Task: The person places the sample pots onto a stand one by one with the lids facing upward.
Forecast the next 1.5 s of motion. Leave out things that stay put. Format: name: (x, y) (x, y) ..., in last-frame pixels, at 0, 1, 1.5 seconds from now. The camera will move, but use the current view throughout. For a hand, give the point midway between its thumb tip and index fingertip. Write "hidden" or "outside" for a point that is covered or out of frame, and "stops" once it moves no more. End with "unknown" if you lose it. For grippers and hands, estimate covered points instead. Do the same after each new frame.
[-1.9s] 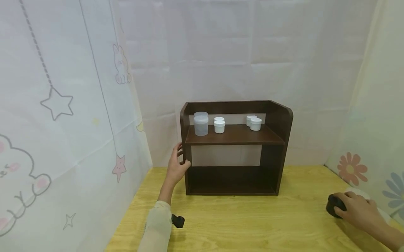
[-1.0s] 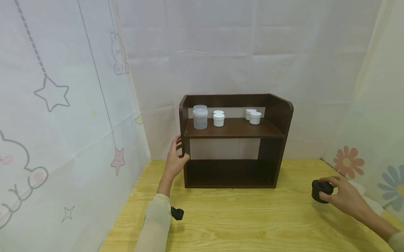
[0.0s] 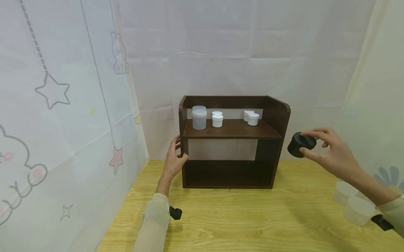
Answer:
black pot: (301, 145) (247, 118) hidden
right hand: (306, 144) (251, 115) unknown

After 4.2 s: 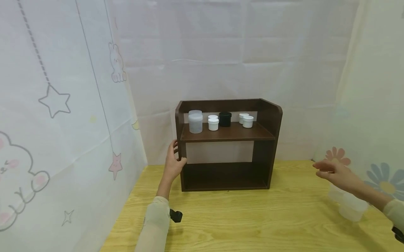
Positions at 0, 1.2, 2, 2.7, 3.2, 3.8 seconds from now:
translucent plastic pot: (337, 194) (338, 190) (335, 186) (318, 163) (304, 145) (254, 125)
right hand: (320, 170) (343, 185) (337, 180) (321, 158) (306, 140) (260, 120)

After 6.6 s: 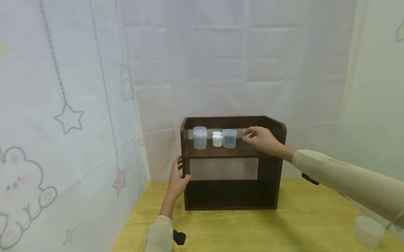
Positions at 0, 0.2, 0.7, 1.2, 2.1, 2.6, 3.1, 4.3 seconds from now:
translucent plastic pot: (369, 232) (369, 232) (369, 232) (369, 232) (365, 230) (359, 226) (332, 198) hidden
right hand: (248, 138) (256, 144) (292, 165) (339, 190) (362, 223) (356, 218) (330, 190) unknown

